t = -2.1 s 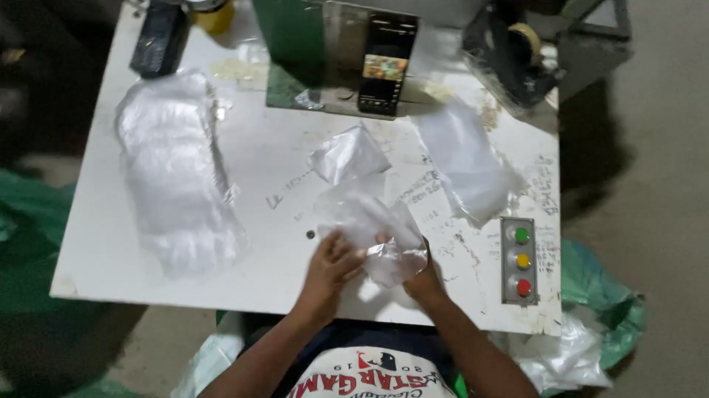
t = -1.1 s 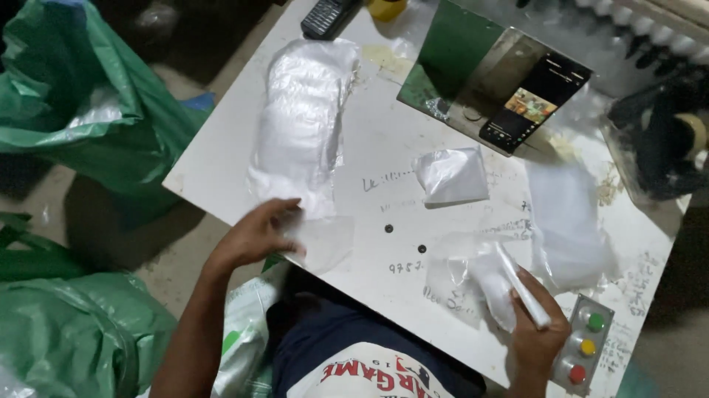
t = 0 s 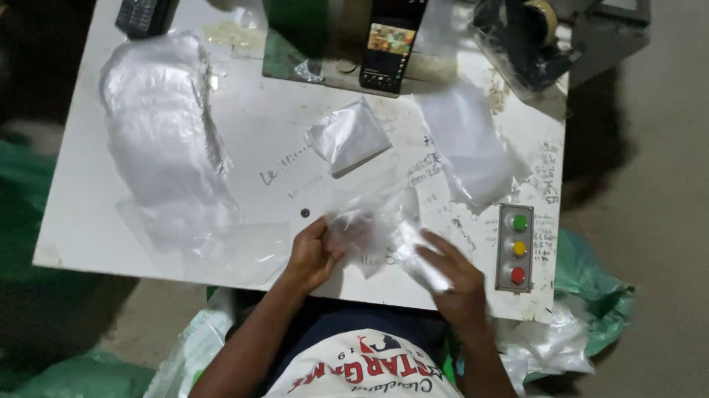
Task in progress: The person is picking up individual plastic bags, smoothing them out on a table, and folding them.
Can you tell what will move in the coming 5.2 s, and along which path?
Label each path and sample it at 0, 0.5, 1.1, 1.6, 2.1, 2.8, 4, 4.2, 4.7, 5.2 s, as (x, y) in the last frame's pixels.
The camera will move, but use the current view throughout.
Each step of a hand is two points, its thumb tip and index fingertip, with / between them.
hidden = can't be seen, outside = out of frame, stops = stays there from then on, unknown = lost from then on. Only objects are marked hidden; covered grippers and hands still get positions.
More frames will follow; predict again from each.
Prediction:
folded bundle of clear plastic bags: (421, 256) (486, 236) (464, 265) (480, 241) (369, 244) (405, 214) (364, 192) (328, 199) (323, 201) (318, 196)
crinkled transparent plastic bag: (374, 221) (363, 210) (404, 233) (456, 194) (420, 195) stops
left hand: (330, 218)/(350, 214) (312, 212)/(314, 214) (359, 219)/(356, 235) (326, 205)/(335, 218) (346, 228)/(361, 219) (395, 236)/(398, 232) (382, 256)/(388, 255) (331, 235)/(334, 206) (313, 203)/(312, 173) (287, 267)/(279, 262)
right hand: (413, 272)/(417, 246) (475, 224)/(494, 217) (434, 253)/(437, 234) (492, 245)/(499, 229) (389, 243)/(351, 221) (408, 227)/(422, 206) (399, 207)/(380, 210) (357, 193)/(345, 200) (506, 152)/(487, 138) (460, 147)/(487, 132)

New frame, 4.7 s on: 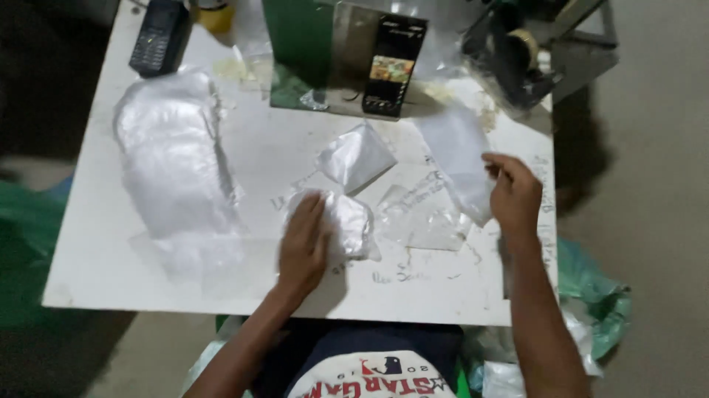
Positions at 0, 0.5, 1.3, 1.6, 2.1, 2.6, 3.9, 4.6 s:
stack of clear plastic bags: (460, 158) (465, 155) (419, 237) (480, 193) (449, 218) (441, 211) (428, 257) (462, 253)
clear plastic wrapper bag: hidden hidden hidden hidden hidden hidden (237, 265) (464, 223)
left hand: (326, 228)/(323, 199) (306, 294)/(298, 289) (405, 190)/(396, 204) (473, 211)/(466, 196) (433, 224)/(422, 240) (446, 189)/(421, 162) (232, 276)/(233, 272) (429, 227)/(415, 221)
right hand: (504, 168)/(485, 157) (458, 165)/(481, 149) (494, 229)/(456, 234) (472, 216)/(473, 197) (480, 249)/(502, 222) (444, 242)/(447, 222) (429, 265)/(432, 242) (474, 273)/(461, 247)

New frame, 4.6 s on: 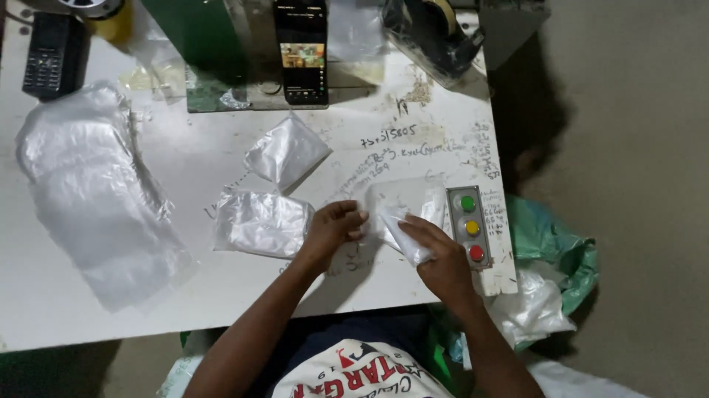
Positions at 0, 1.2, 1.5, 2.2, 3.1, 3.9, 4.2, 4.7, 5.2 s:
stack of clear plastic bags: (405, 233) (410, 210) (397, 188) (366, 201) (384, 212) (370, 254) (367, 274) (367, 298) (338, 197)
clear plastic wrapper bag: (404, 202) (380, 207) (397, 190) (365, 201) (383, 212) (370, 254) (366, 274) (367, 297) (338, 196)
left hand: (367, 212)/(358, 207) (377, 227)/(377, 217) (405, 225)/(404, 221) (390, 265)/(397, 255) (368, 237)/(374, 201) (336, 237)/(339, 222) (363, 252)/(362, 246) (365, 275)/(359, 259) (339, 220)/(340, 210)
right hand: (419, 251)/(399, 227) (414, 223)/(424, 204) (409, 213)/(405, 208) (400, 215)/(393, 237) (344, 216)/(358, 171) (405, 241)/(407, 234) (376, 249)/(373, 248) (380, 283)/(389, 294) outside/(464, 37)

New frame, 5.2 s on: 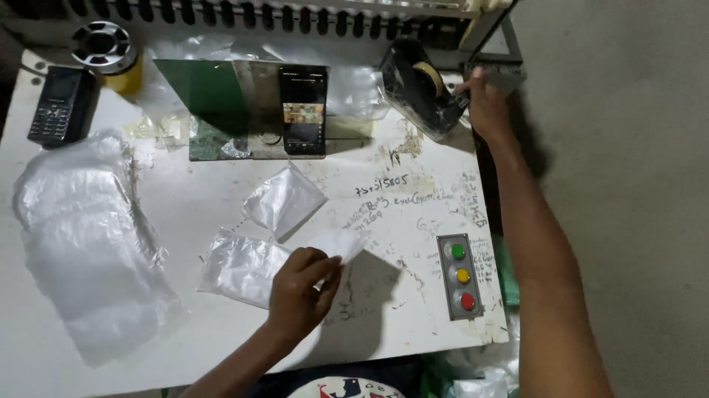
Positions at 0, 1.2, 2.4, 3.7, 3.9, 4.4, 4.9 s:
stack of clear plastic bags: (336, 245) (337, 249) (286, 254) stops
stack of clear plastic bags: hidden hidden (261, 60) (407, 256) (374, 301) (368, 283) (365, 286)
left hand: (336, 270)/(338, 259) (363, 268)/(361, 270) (187, 118)/(186, 107) (378, 281)/(370, 252) (369, 303)/(367, 295) (358, 279)/(348, 246) (361, 275)/(358, 263)
right hand: (479, 69)/(451, 98) (370, 261)/(379, 271) (331, 90)/(338, 85) (398, 276)/(410, 256) (395, 304)/(386, 288) (362, 330)/(368, 285) (367, 301)/(378, 275)

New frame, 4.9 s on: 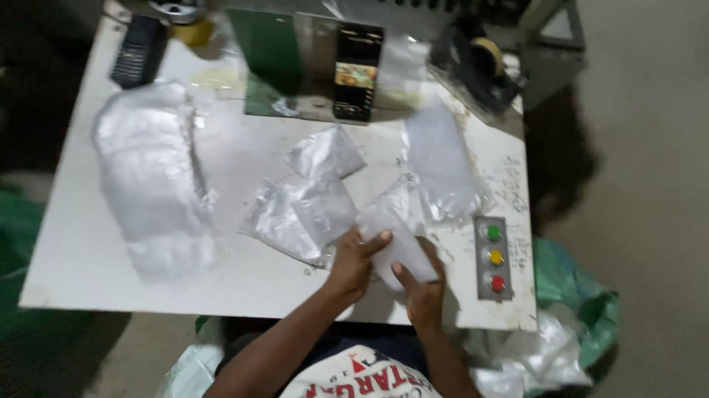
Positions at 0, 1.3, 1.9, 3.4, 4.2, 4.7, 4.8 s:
stack of clear plastic bags: (394, 245) (472, 276) (463, 262) (408, 220) (393, 239) (388, 239) (432, 265)
clear plastic wrapper bag: hidden (393, 259) (382, 249) (407, 222) hidden hidden hidden
left hand: (393, 232)/(390, 223) (372, 248)/(373, 238) (365, 215)/(364, 208) (419, 273)/(420, 269) (381, 245)/(380, 210) (414, 261)/(408, 260) (411, 262)/(409, 259)
right hand: (394, 261)/(408, 239) (467, 291)/(468, 286) (459, 270)/(463, 249) (423, 244)/(412, 260) (345, 228)/(366, 185) (459, 252)/(482, 224) (435, 278)/(459, 244)

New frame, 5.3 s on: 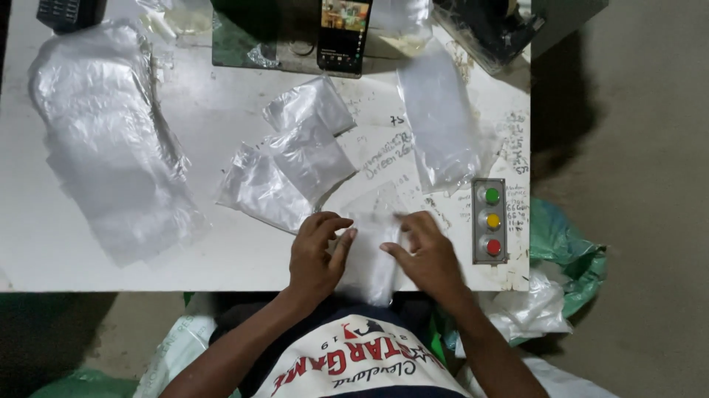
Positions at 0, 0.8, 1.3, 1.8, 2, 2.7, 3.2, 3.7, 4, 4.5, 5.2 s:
stack of clear plastic bags: (369, 252) (374, 258) (371, 275) (363, 262) (354, 194) (358, 193) (390, 195) (317, 191) (344, 186) (288, 196) (288, 198)
stack of clear plastic bags: (439, 116) (439, 116) (439, 116) (439, 116) (439, 116) (439, 116) (439, 116) (439, 116) (439, 116) (440, 121) (468, 157)
crinkled transparent plastic bag: hidden (395, 144) (395, 144) (395, 144) (395, 144) (395, 144) (395, 144) (395, 144) (395, 144) (395, 144) (408, 153)
left hand: (352, 228)/(351, 222) (367, 237)/(364, 217) (368, 252)/(365, 243) (364, 244)/(353, 248) (351, 211)/(349, 216) (387, 212)/(385, 215) (381, 204)/(379, 211) (343, 213)/(342, 219) (341, 201)/(340, 205) (296, 181)/(273, 161) (376, 149)/(371, 147)
right hand: (390, 240)/(395, 219) (452, 161)/(464, 144) (388, 242)/(387, 236) (415, 228)/(404, 222) (541, 26)/(535, 30) (522, 92)/(519, 98) (385, 208)/(392, 223) (367, 198)/(379, 182) (347, 196)/(367, 200) (438, 113)/(481, 89) (472, 151)/(480, 141)

